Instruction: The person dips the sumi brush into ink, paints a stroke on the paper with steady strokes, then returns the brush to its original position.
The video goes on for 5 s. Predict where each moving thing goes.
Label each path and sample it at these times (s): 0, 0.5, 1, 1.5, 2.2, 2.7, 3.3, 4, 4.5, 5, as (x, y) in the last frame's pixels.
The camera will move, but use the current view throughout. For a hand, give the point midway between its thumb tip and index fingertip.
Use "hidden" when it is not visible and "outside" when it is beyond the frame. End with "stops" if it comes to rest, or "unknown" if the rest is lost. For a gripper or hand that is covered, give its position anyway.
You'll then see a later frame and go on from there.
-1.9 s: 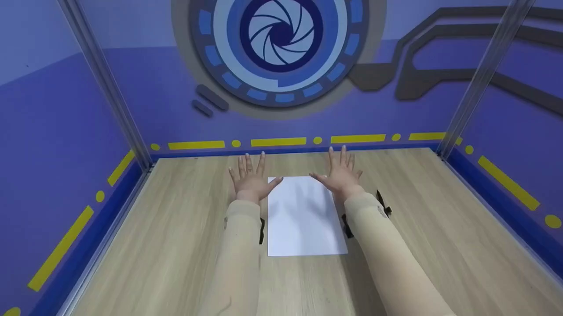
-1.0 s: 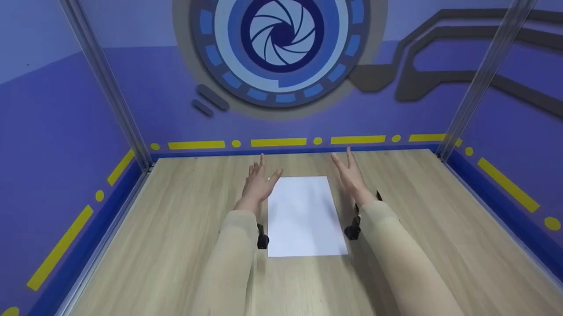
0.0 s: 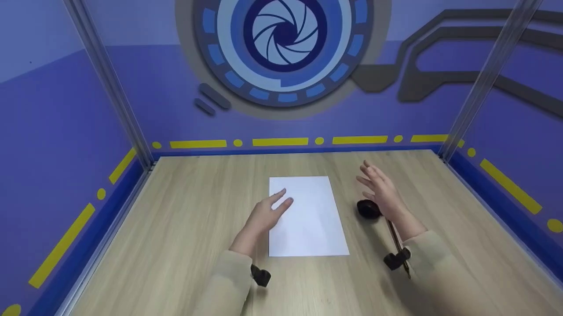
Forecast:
dark wooden sumi brush: (394, 234) (394, 234) (394, 234) (394, 234) (394, 234) (393, 228) (392, 215) (401, 181) (431, 165) (420, 187)
left hand: (293, 197) (296, 226) (294, 238) (292, 245) stops
right hand: (369, 169) (381, 190) (392, 220) (398, 232) (395, 239) (394, 239) (395, 229) (399, 190) (437, 171) (433, 192)

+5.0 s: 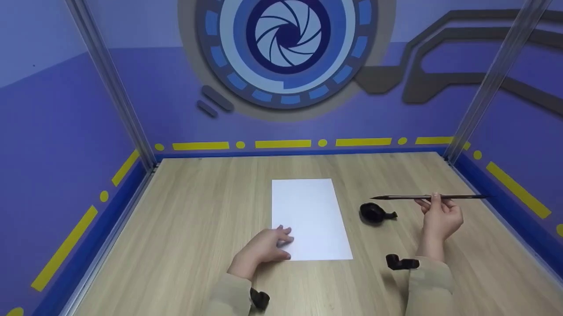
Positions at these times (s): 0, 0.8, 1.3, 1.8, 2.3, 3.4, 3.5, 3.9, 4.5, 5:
dark wooden sumi brush: (428, 197) (420, 208) (419, 206) (421, 199) (419, 196) (427, 194) (427, 195) (422, 202) (419, 204) (421, 199)
right hand: (439, 196) (428, 206) (425, 205) (429, 198) (422, 195) (432, 192) (432, 193) (430, 200) (424, 202) (425, 196)

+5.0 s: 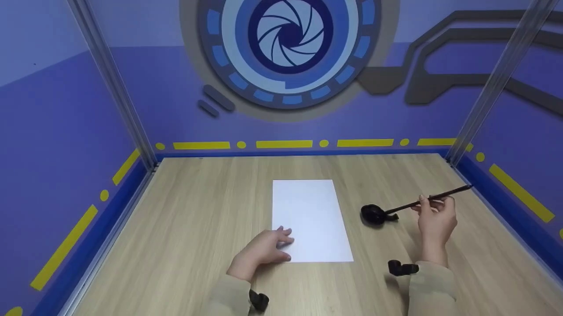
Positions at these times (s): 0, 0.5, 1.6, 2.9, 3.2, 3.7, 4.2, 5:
dark wooden sumi brush: (423, 201) (427, 195) (423, 196) (438, 188) (430, 187) (392, 183) (356, 180) (322, 186)
right hand: (427, 199) (429, 192) (426, 194) (438, 188) (431, 185) (397, 181) (362, 178) (327, 185)

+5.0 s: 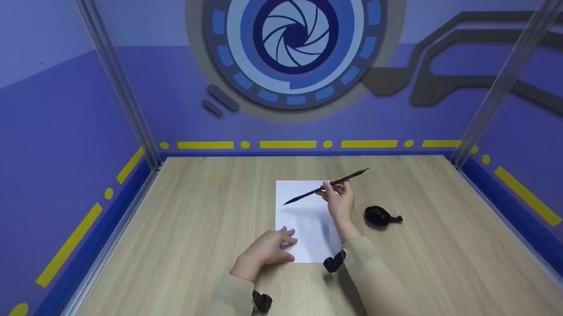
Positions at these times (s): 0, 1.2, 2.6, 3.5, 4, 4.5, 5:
dark wooden sumi brush: (325, 187) (309, 185) (310, 184) (319, 183) (325, 181) (329, 181) (334, 181)
right hand: (331, 186) (309, 186) (311, 184) (319, 183) (324, 182) (329, 182) (333, 182)

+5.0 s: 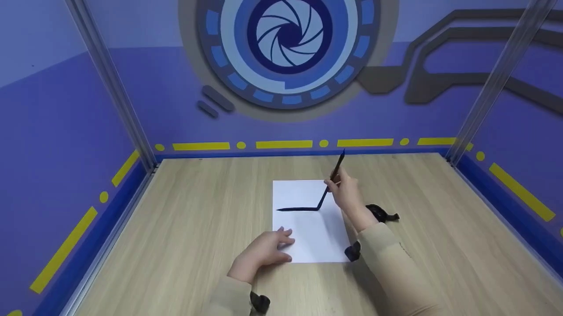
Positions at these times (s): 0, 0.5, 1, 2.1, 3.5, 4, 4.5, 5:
dark wooden sumi brush: (331, 180) (336, 181) (342, 180) (347, 178) (377, 178) (389, 199) (401, 214) (406, 229)
right hand: (330, 181) (336, 181) (341, 181) (347, 177) (370, 179) (386, 200) (399, 219) (403, 237)

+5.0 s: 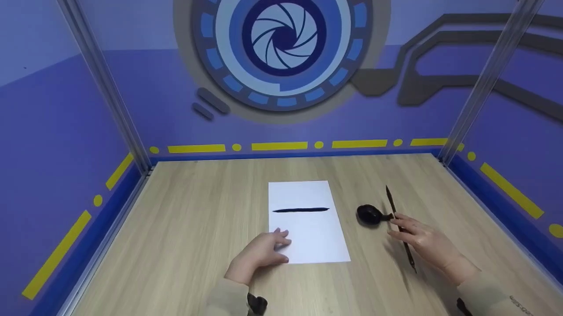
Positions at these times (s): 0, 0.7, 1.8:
dark wooden sumi brush: (400, 228) (395, 237) (392, 238)

